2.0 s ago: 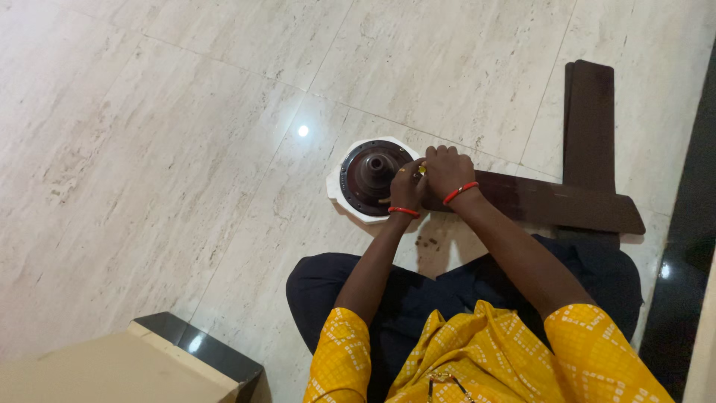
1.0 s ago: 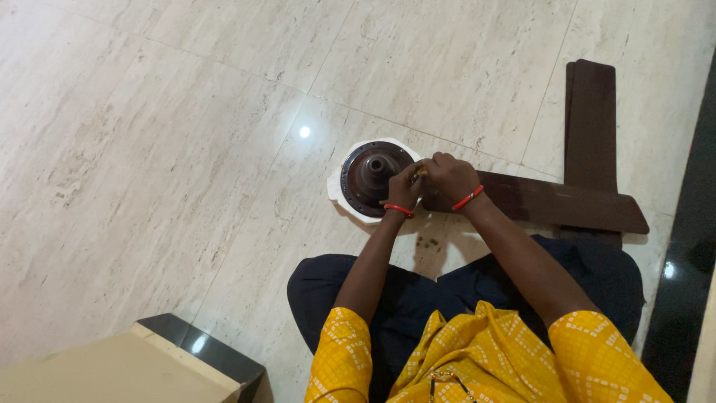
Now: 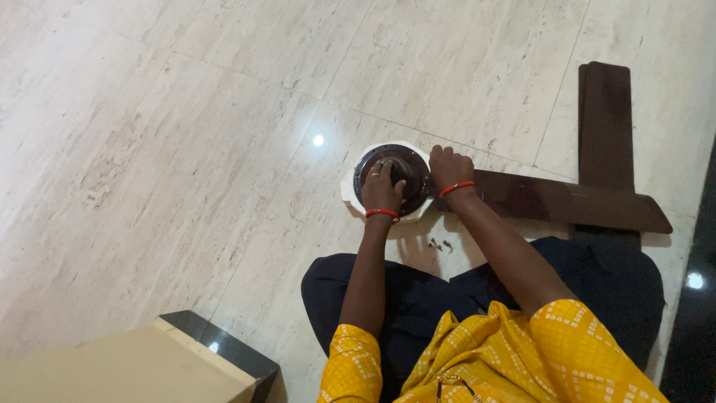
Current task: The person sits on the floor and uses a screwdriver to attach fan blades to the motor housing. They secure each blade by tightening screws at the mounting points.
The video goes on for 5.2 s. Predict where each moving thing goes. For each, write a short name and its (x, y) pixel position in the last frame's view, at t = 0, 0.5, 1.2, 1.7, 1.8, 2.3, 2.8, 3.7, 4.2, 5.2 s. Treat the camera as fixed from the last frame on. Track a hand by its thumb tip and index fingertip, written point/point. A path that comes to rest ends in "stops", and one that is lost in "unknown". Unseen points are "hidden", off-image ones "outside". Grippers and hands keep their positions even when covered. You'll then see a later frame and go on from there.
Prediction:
yellow-handled screwdriver: (432, 168) (433, 170) (448, 179) (498, 232) (488, 227) (472, 236) (479, 199) (448, 182) (447, 185) (526, 235)
small metal screw: (450, 246) (450, 246) (450, 246) (450, 246) (450, 246) (469, 238) (470, 204) (442, 192) (442, 196) (436, 193)
left hand: (404, 182)/(388, 160) (396, 180)/(382, 157) (392, 182)/(381, 166) (405, 183)/(395, 165) (403, 183)/(392, 165) (404, 182)/(394, 165) (405, 181)/(397, 168) (406, 181)/(398, 167) (405, 192)/(397, 179) (422, 203)/(428, 187)
right hand: (437, 155)/(440, 157) (438, 186)/(444, 172) (448, 179)/(458, 181) (490, 231)/(494, 227) (486, 232)/(490, 222) (468, 242)/(476, 234) (472, 207)/(474, 201) (440, 194)/(445, 187) (437, 199)/(449, 188) (501, 221)/(511, 229)

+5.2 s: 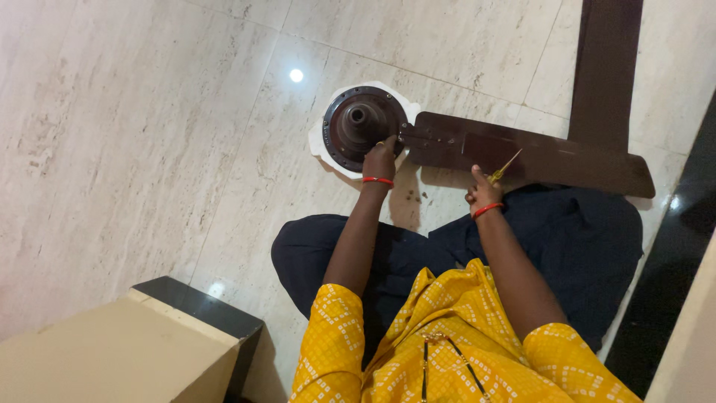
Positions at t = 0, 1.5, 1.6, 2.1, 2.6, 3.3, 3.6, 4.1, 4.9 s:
yellow-handled screwdriver: (498, 175) (486, 176) (480, 184) (456, 200) (447, 199) (444, 199) (443, 200) (445, 199) (458, 196)
left hand: (391, 149)/(396, 132) (401, 146)/(402, 144) (401, 145)/(403, 140) (399, 142)/(395, 132) (398, 147)/(398, 143) (401, 144)/(401, 139) (400, 143)/(394, 145) (402, 143)/(404, 143) (408, 142)/(403, 142)
right hand: (472, 161)/(483, 169) (470, 170)/(471, 177) (466, 179)/(461, 182) (442, 205)/(434, 206) (433, 207)/(429, 210) (430, 207)/(426, 210) (430, 207)/(427, 212) (431, 204)/(429, 209) (443, 204)/(439, 206)

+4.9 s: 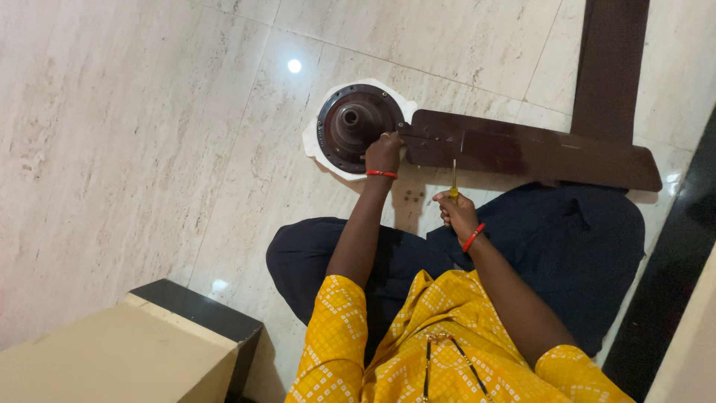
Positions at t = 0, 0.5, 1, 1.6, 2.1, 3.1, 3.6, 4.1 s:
yellow-handled screwdriver: (454, 190) (453, 189) (453, 191) (429, 128) (422, 128) (433, 139) (429, 135) (415, 123)
left hand: (404, 136)/(399, 136) (411, 143)/(403, 117) (399, 137)/(409, 129) (358, 139)/(347, 123) (366, 122)/(359, 106) (368, 129)/(364, 118) stops
right hand: (440, 198)/(436, 200) (440, 197)/(436, 199) (439, 199)/(436, 199) (418, 140)/(420, 129) (409, 141)/(426, 126) (439, 145)/(435, 134) (434, 135)/(430, 130) (415, 122)/(418, 124)

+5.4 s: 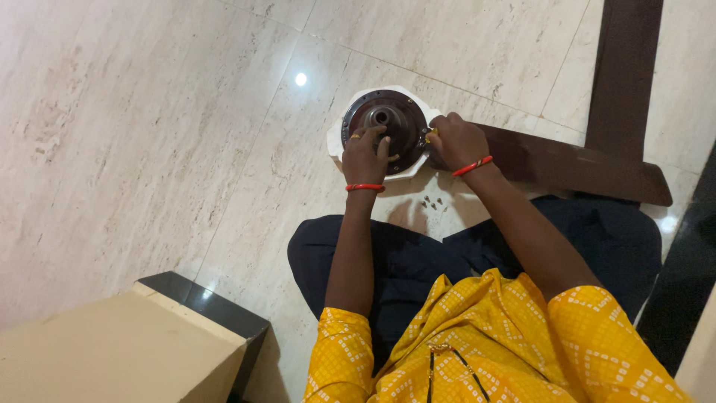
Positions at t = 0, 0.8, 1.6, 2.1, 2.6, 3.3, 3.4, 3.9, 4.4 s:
left hand: (386, 138)/(382, 129) (390, 145)/(385, 134) (388, 143)/(384, 133) outside outside (377, 136)/(366, 118) (384, 136)/(376, 119) (381, 136)/(381, 128) (390, 139)/(391, 132)
right hand: (426, 136)/(435, 130) (422, 131)/(417, 110) (418, 123)/(414, 112) (418, 121)/(416, 113) (421, 123)/(419, 112) (405, 132)/(428, 130) (407, 129)/(427, 128) (436, 125)/(433, 113) (420, 125)/(444, 111)

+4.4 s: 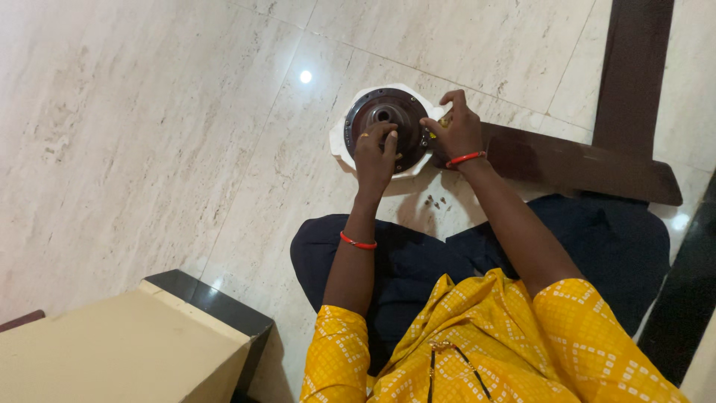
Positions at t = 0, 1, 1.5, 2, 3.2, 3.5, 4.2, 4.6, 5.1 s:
yellow-handled screwdriver: (436, 129) (422, 132) (421, 133) (424, 133) (419, 129) (418, 137) (414, 130) (423, 139) (423, 138)
left hand: (393, 133)/(393, 126) (397, 140)/(396, 134) (398, 141)/(397, 135) (399, 143)/(398, 137) (423, 150)/(419, 140) (424, 143)/(413, 135) (416, 139)/(413, 128) (423, 145)/(423, 133) (427, 141)/(423, 129)
right hand: (422, 120)/(447, 106) (426, 127)/(412, 105) (413, 123)/(426, 119) (413, 123)/(433, 124) (415, 129)/(413, 116) (414, 129)/(419, 121) (420, 137)/(416, 121) (426, 136)/(425, 130) (421, 121)/(440, 129)

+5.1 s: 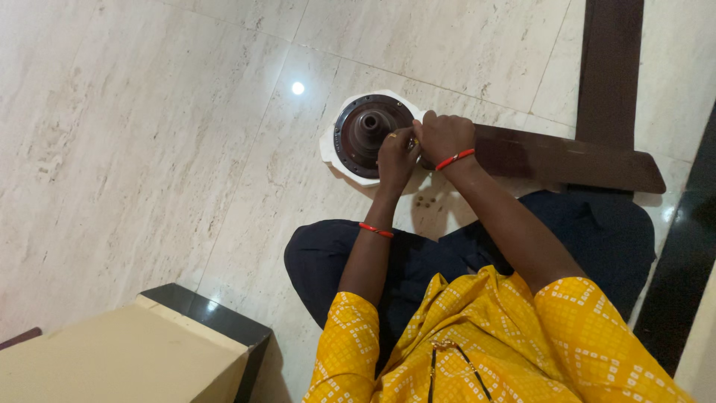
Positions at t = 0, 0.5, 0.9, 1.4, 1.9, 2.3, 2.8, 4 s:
yellow-handled screwdriver: (416, 140) (417, 138) (420, 140) (414, 143) (413, 143) (402, 141) (411, 136) (453, 170)
left hand: (420, 142)/(416, 131) (413, 147)/(419, 131) (419, 148)/(417, 126) (420, 142)/(414, 132) (416, 145)/(414, 135) (406, 147)/(408, 132) (379, 137)/(375, 123) (419, 167)/(419, 155)
right hand: (414, 123)/(433, 130) (419, 136)/(419, 121) (427, 151)/(437, 144) (418, 128)/(430, 142) (420, 144)/(424, 136) (407, 143)/(411, 142) (414, 141)/(417, 135) (481, 167)/(472, 178)

